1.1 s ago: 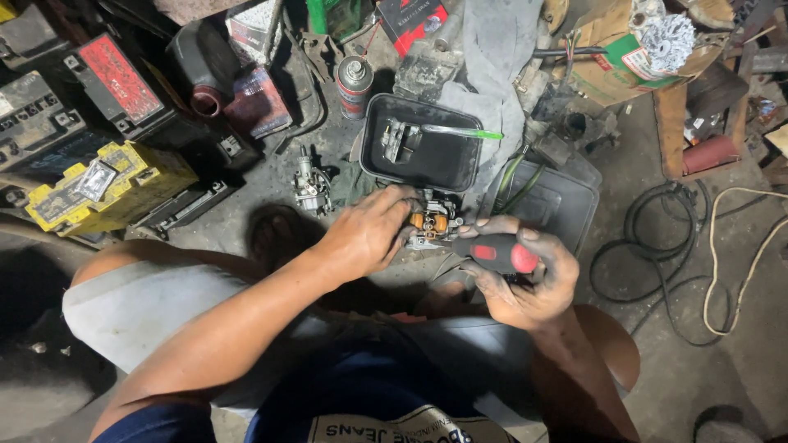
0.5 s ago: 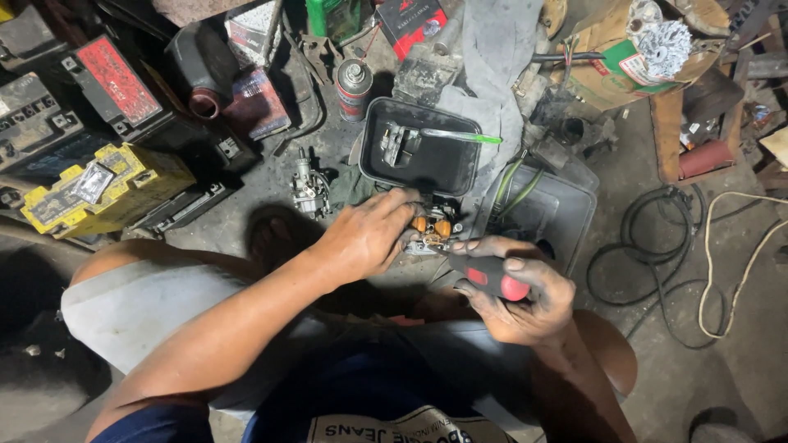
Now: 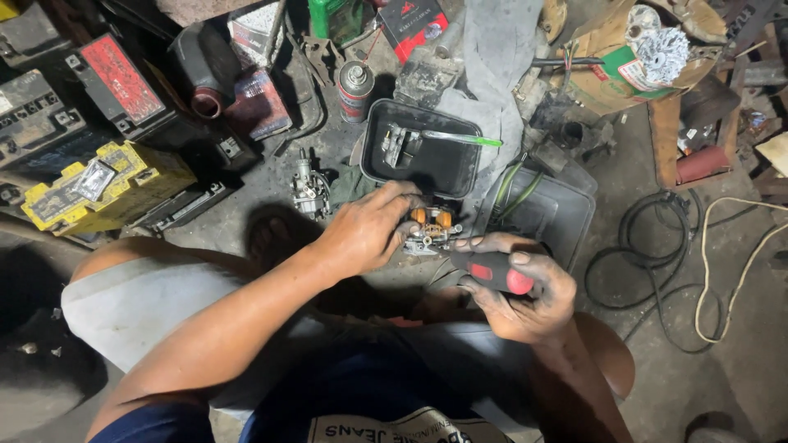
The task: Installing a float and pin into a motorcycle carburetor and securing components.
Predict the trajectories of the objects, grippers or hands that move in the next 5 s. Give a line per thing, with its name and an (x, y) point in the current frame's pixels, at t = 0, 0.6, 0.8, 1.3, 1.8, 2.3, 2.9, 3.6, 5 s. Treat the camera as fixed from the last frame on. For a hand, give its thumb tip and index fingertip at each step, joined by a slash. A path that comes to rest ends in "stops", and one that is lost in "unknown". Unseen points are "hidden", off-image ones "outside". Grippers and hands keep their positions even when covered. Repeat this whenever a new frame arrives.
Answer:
metal carburetor with orange float: (430, 229) (425, 226) (427, 223) (448, 225) stops
black and red screwdriver: (489, 271) (489, 269) (489, 269) (496, 268) (483, 271) (566, 244) (506, 233) (503, 232) (439, 259)
left hand: (412, 229)/(412, 208) (415, 212)/(412, 193) (418, 208)/(415, 187) (442, 220)/(439, 196) stops
right hand: (463, 288)/(508, 259) (466, 286)/(514, 256) (466, 286)/(514, 257) (472, 285)/(526, 255) (442, 273)/(463, 243) (498, 243)/(519, 221) (459, 237)/(477, 221) (447, 238)/(466, 223) (447, 275)/(439, 237)

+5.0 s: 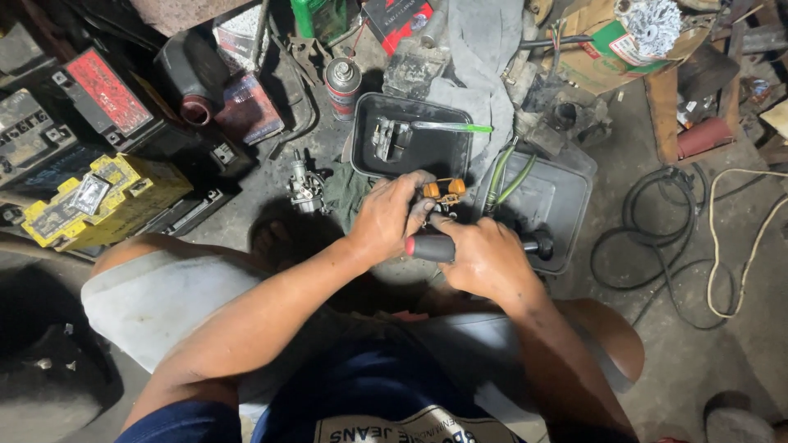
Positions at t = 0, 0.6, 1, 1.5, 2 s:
black and red screwdriver: (435, 247) (424, 250) (422, 248) (432, 230) (437, 226)

